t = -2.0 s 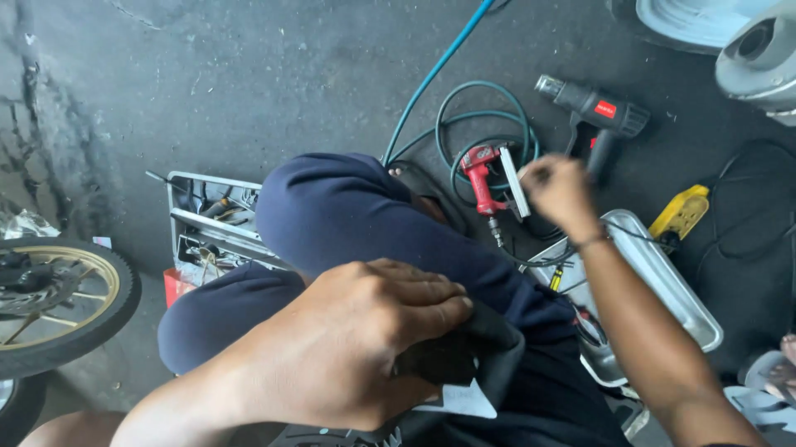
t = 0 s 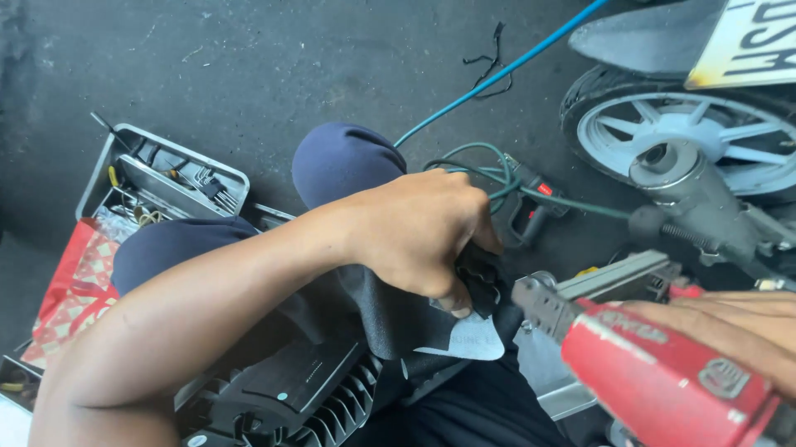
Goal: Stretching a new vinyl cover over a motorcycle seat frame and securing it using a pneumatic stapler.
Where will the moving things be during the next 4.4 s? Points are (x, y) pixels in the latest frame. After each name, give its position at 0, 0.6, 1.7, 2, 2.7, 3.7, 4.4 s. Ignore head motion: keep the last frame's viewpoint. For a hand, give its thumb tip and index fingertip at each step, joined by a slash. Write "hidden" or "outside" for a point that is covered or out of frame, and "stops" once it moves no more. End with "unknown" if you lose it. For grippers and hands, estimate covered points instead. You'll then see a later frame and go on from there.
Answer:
motorcycle seat with black vinyl cover: (336, 360) (329, 357) (348, 348) (388, 329) (451, 290) (479, 265) (489, 207)
red pneumatic stapler: hidden (614, 288) (608, 277) (596, 198) (436, 195) (511, 166) (511, 166)
left hand: (456, 317)/(477, 277) (451, 315)/(475, 274) (457, 319)/(467, 273) (456, 313)/(494, 249) (498, 304)/(501, 258) (526, 253)/(528, 243) (614, 256)/(621, 258)

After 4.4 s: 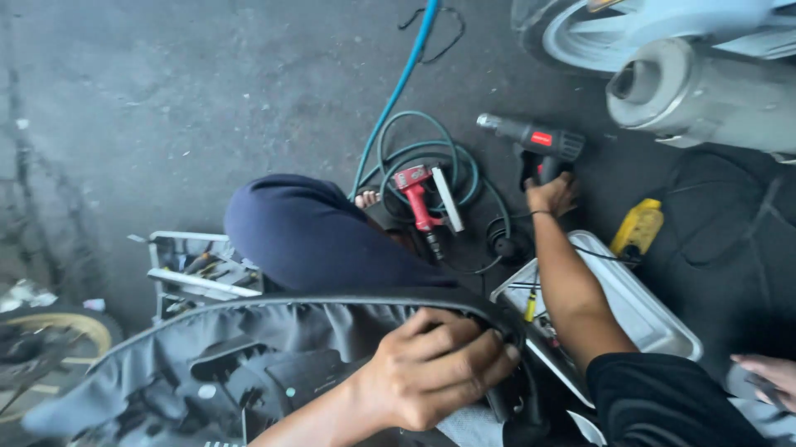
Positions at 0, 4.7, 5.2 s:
motorcycle seat with black vinyl cover: (292, 379) outside outside
left hand: (491, 368)/(514, 356) (390, 428)/outside (373, 433)/outside

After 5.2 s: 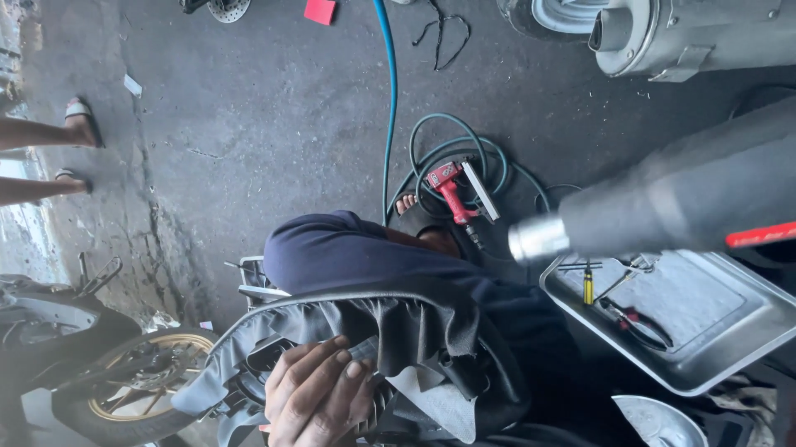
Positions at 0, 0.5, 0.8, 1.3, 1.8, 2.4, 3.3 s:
motorcycle seat with black vinyl cover: (348, 372) (344, 363) (335, 361) (343, 353) (373, 348) (366, 349) (349, 348)
black heat gun with red label: hidden (686, 195) (585, 162) (562, 139) (553, 126) (553, 126) (562, 141)
left hand: (368, 359)/(358, 366) (441, 360)/(417, 344) (447, 362)/(419, 340) (433, 333)/(443, 328) (424, 360)/(447, 348) (425, 368)/(429, 357) (412, 363)/(433, 347)

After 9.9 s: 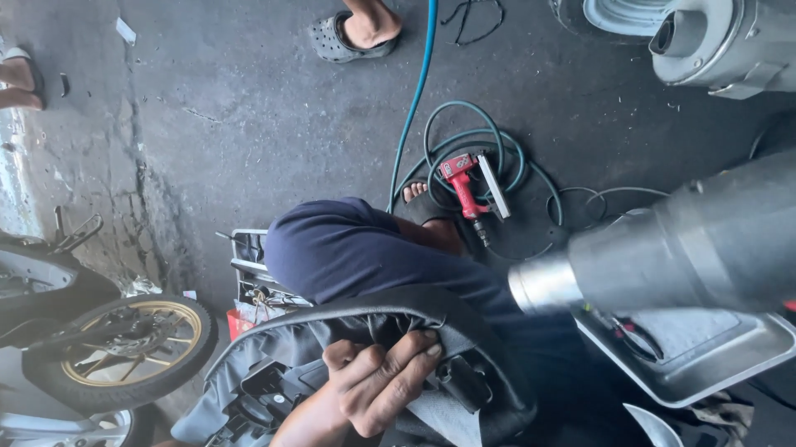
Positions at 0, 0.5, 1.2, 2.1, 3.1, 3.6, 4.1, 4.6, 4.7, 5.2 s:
motorcycle seat with black vinyl cover: (354, 379) (359, 369) (363, 372) (365, 354) (339, 369) (320, 364) (305, 340) (296, 334) (286, 348) (274, 366)
red pneumatic stapler: (469, 185) (469, 185) (469, 185) (469, 185) (469, 185) (469, 185) (469, 185) (473, 178) (478, 178) (488, 161)
black heat gun with red label: hidden (677, 223) (605, 153) (589, 158) stops
left hand: (408, 366)/(430, 344) (404, 375)/(428, 352) (449, 380)/(467, 376) (448, 336)/(460, 319) (460, 318)/(481, 307) (445, 310)/(467, 299) (412, 307)/(422, 283) (393, 309)/(413, 281) (391, 313)/(415, 283) (397, 304)/(419, 300)

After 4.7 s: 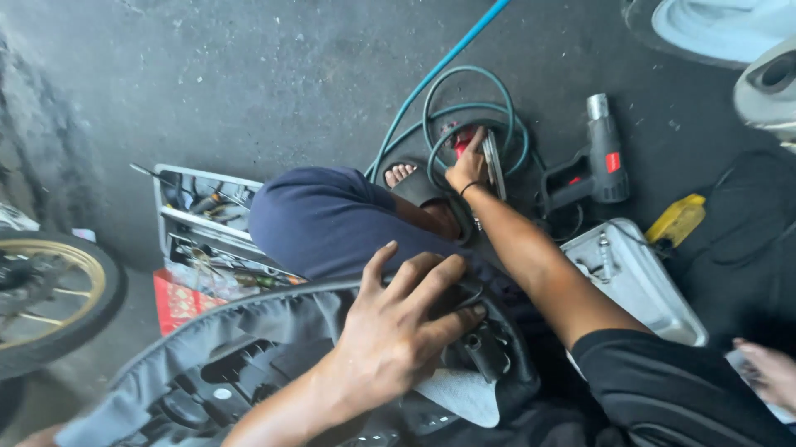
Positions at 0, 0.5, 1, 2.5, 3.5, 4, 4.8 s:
motorcycle seat with black vinyl cover: (305, 379) (272, 388) (277, 398) (289, 385) (295, 379) (282, 401) (349, 407)
red pneumatic stapler: (476, 156) (555, 168) (521, 224) (677, 422) (652, 406) (741, 312) (571, 255)
left hand: (438, 339)/(478, 311) (455, 334)/(481, 331) (460, 357)/(490, 338) (474, 337)/(496, 339) (476, 330)/(496, 335) (466, 356)/(497, 342) (521, 389)/(533, 366)
right hand: (453, 167)/(486, 124) (536, 184)/(544, 159) (503, 179)/(512, 214) outside/(667, 363) outside/(663, 379) (683, 368)/(677, 335) (523, 353)/(582, 325)

